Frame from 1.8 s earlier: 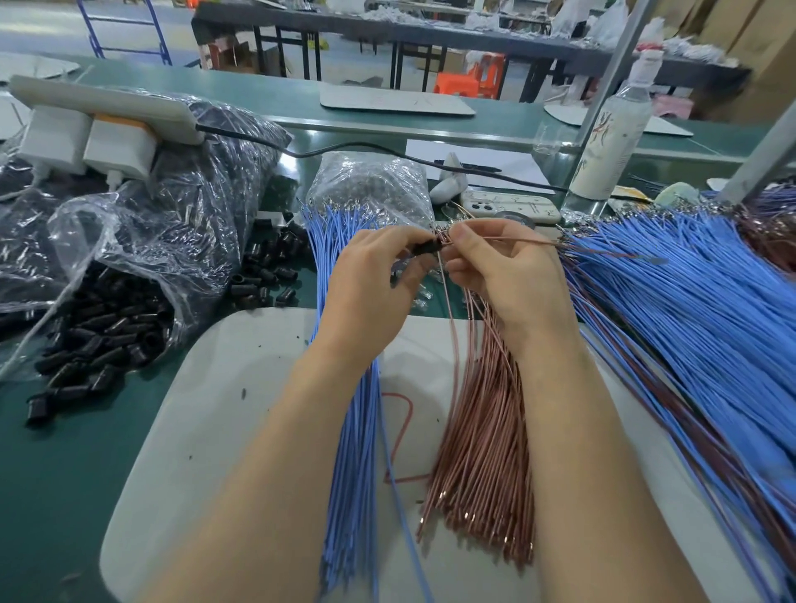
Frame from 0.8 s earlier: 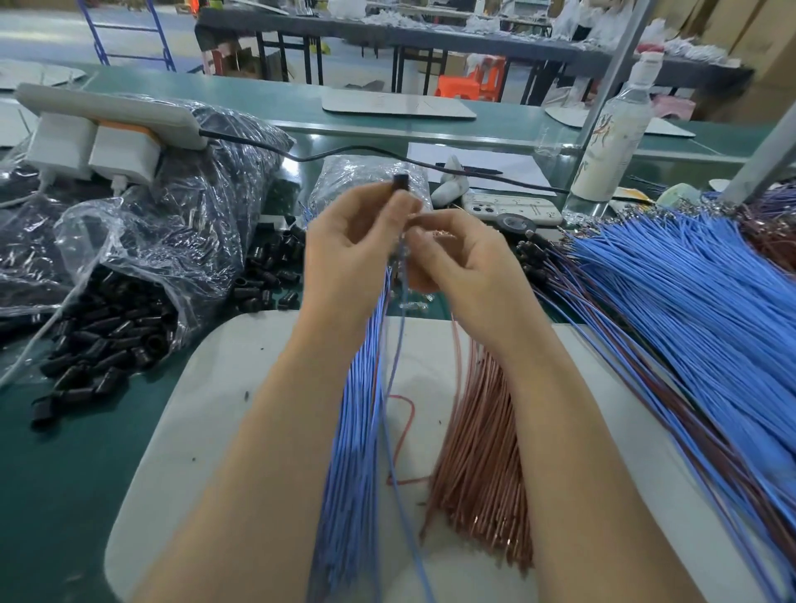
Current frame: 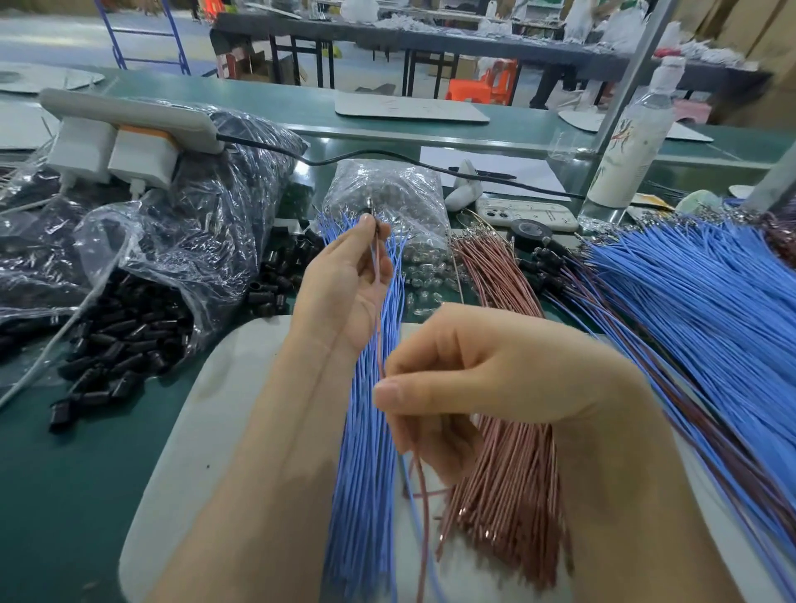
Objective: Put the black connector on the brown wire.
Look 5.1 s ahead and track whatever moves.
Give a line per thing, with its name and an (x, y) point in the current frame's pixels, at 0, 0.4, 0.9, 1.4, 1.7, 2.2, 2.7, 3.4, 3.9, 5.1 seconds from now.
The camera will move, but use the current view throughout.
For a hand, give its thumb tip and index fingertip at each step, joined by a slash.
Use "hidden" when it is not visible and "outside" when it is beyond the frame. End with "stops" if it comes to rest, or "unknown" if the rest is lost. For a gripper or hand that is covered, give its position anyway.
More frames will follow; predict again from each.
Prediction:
black connector: (369, 214) (422, 248) (428, 247) (426, 238) (433, 239) (446, 255) (448, 260) (440, 258) (449, 261) (449, 266)
brown wire: (417, 454) (420, 424) (417, 427) (407, 426) (407, 426) (406, 432) (408, 430) (406, 432) stops
blue wire: (402, 466) (380, 411) (378, 407) (380, 407) (380, 407) hidden hidden hidden hidden hidden
left hand: (372, 222)/(378, 225) (426, 258)/(421, 250) (435, 259)/(432, 251) (431, 251)/(431, 241) (439, 252)/(437, 238) (443, 271)/(456, 250) (443, 278)/(462, 254) (438, 270)/(449, 254) (443, 276)/(460, 256) (442, 285)/(464, 260)
right hand: (366, 392)/(405, 441) (412, 284)/(421, 295) (422, 280)/(419, 287) (418, 285)/(414, 291) (415, 288)/(413, 296) (443, 272)/(434, 271) (446, 275)/(433, 269) (443, 276)/(429, 282) (448, 277)/(437, 277) (447, 281)/(440, 282)

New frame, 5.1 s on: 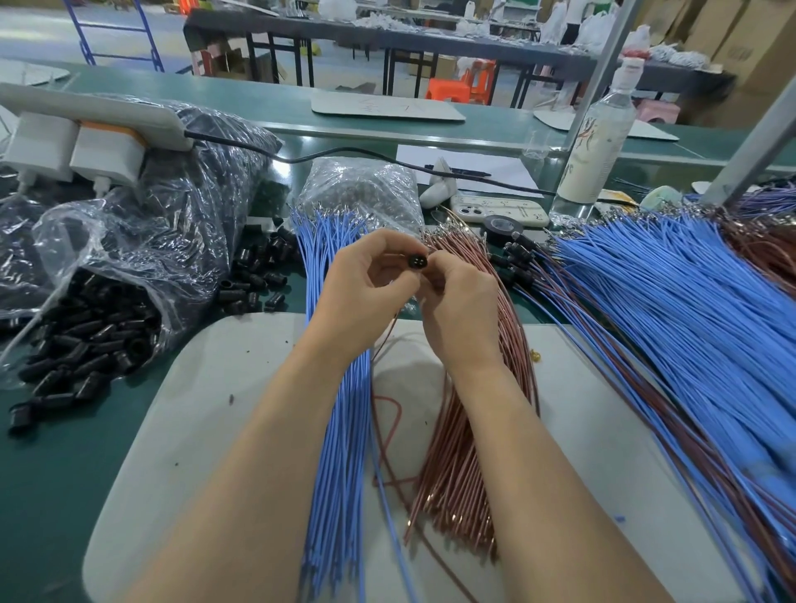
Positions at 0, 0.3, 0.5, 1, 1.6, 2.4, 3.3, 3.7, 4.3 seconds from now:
black connector: (417, 261) (412, 260) (372, 219) (369, 221) (399, 258) (408, 264) (411, 270) (412, 233) (532, 143)
left hand: (411, 280)/(431, 255) (412, 272)/(425, 250) (374, 231)/(381, 208) (370, 228)/(378, 204) (390, 271)/(412, 252) (406, 269)/(418, 253) (409, 274)/(419, 264) (413, 243)/(423, 229) (543, 158)/(542, 164)
right hand: (417, 276)/(411, 277) (407, 280)/(406, 280) (442, 263)/(435, 261) (424, 291)/(402, 272) (418, 244)/(417, 238) (427, 249)/(424, 250) (427, 255)/(421, 258) (425, 225)/(406, 230) (681, 307)/(684, 322)

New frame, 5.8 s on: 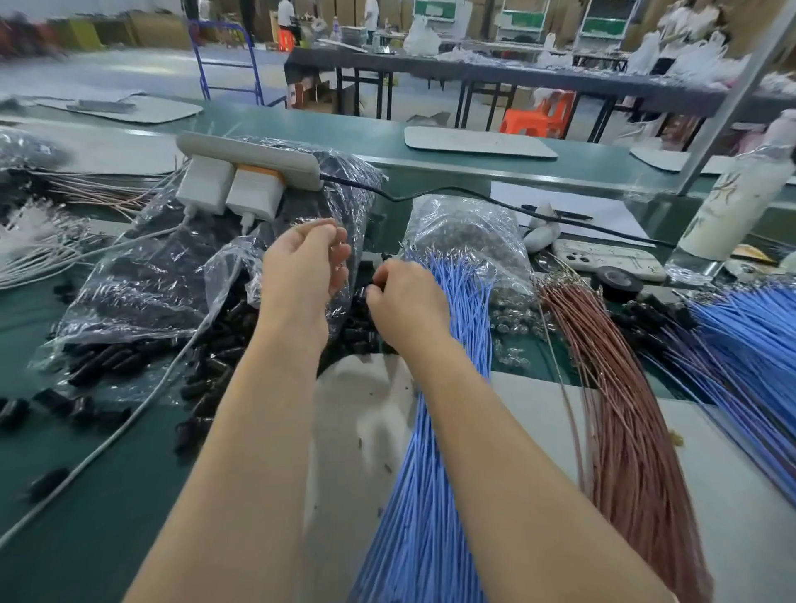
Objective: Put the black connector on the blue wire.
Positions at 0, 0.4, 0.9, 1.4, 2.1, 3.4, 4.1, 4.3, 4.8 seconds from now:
black connector: hidden (381, 275) (516, 290) (474, 281) (457, 275) (533, 329) (573, 335) (563, 331) (524, 323)
blue wire: hidden hidden hidden (481, 406) (538, 447) (658, 303) (651, 316) (651, 312) (683, 276)
left hand: (328, 232)/(338, 222) (355, 234)/(362, 225) (518, 300)/(518, 296) (485, 288)/(483, 288) (468, 279)/(471, 281) (537, 338)/(541, 331) (573, 348)/(582, 339) (563, 348)/(572, 337) (521, 331)/(541, 318)
right hand: (378, 281)/(378, 280) (377, 278)/(383, 263) (533, 301)/(524, 285) (466, 375)/(481, 391) (502, 349)/(508, 379) (641, 297)/(627, 297) (645, 301)/(632, 300) (656, 297)/(647, 300) (649, 280)/(642, 284)

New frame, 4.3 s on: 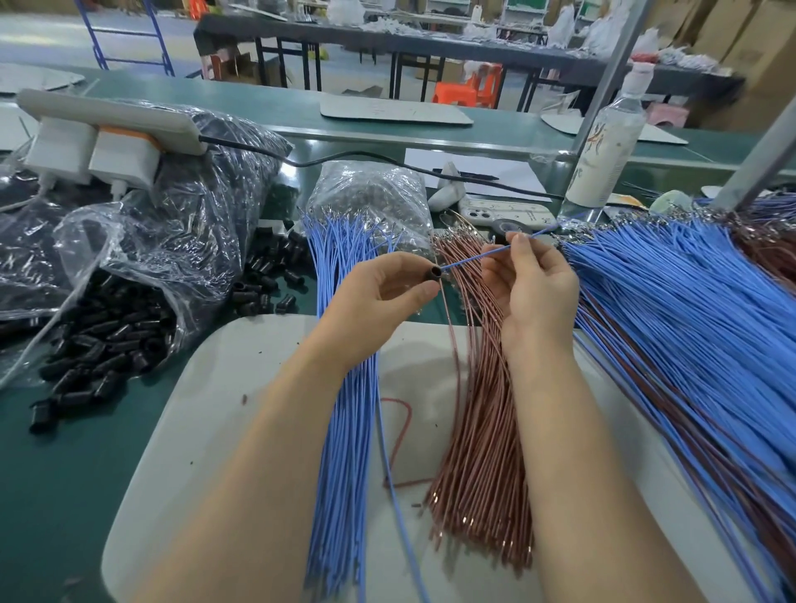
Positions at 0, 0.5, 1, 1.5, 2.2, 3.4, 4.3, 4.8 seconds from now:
black connector: (435, 271) (404, 268) (410, 269) (416, 268) (413, 271) (419, 270) (419, 274) (395, 242)
blue wire: (510, 246) (525, 207) (517, 206) (508, 219) (506, 229) (513, 228) (507, 237) (520, 260)
left hand: (436, 287)/(443, 275) (405, 278)/(416, 261) (411, 275)/(415, 261) (418, 276)/(424, 263) (414, 277)/(422, 265) (421, 280)/(427, 270) (418, 280)/(422, 267) (394, 241)/(415, 253)
right hand: (518, 234)/(509, 237) (501, 215)/(493, 217) (487, 212)/(481, 222) (432, 255)/(430, 256) (421, 255)/(424, 265) (467, 241)/(469, 245) (432, 250)/(434, 245) (372, 256)/(376, 218)

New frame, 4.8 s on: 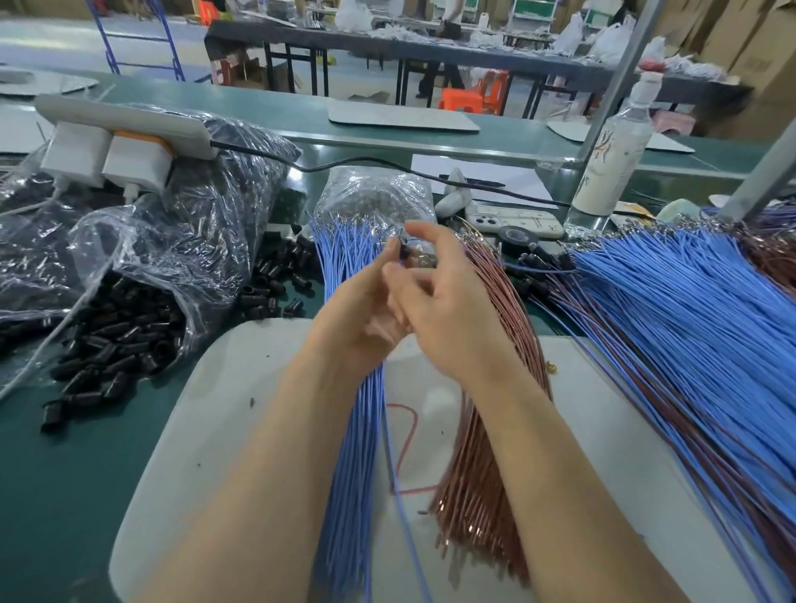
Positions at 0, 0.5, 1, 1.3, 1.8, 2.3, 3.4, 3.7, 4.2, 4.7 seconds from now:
black connector: (403, 249) (402, 255) (416, 257) (406, 251) (387, 249) (400, 259) (432, 271) (416, 270) (426, 282) (429, 281)
blue wire: (529, 269) (401, 413) (406, 415) (411, 416) (391, 414) (377, 418) (383, 407) (372, 420) hidden hidden
brown wire: hidden hidden hidden hidden hidden (458, 387) (520, 257) (564, 227) (573, 215) (577, 214)
left hand: (402, 248)/(423, 260) (410, 267)/(413, 266) (423, 269)/(421, 267) (414, 261)/(416, 262) (393, 255)/(397, 254) (403, 268)/(412, 251) (432, 283)/(442, 277) (418, 277)/(422, 271) (422, 283)/(432, 268) (425, 287)/(432, 271)
right hand: (381, 263)/(385, 224) (417, 260)/(415, 280) (417, 288)/(412, 293) (410, 293)/(403, 297) (452, 291)/(472, 285) (461, 309)/(468, 300) (461, 256)/(454, 260) (512, 235)/(498, 243) (519, 222)/(501, 239) (505, 224)/(487, 245)

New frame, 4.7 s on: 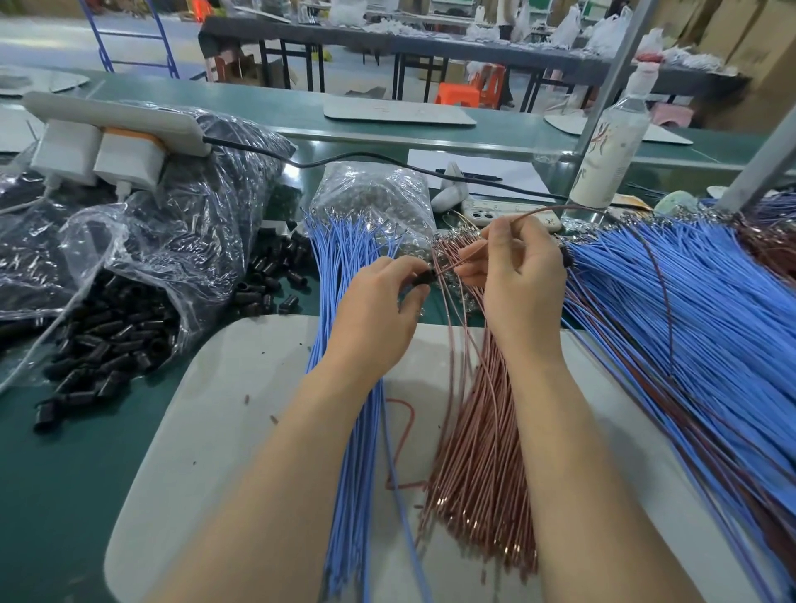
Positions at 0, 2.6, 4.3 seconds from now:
black connector: (424, 276) (402, 244) (407, 240)
brown wire: (572, 206) (393, 420) (395, 409)
left hand: (420, 282)/(428, 265) (402, 252)/(406, 245) (418, 253)/(422, 234)
right hand: (500, 217)/(482, 239) (399, 288)/(402, 298) (423, 275)/(421, 284)

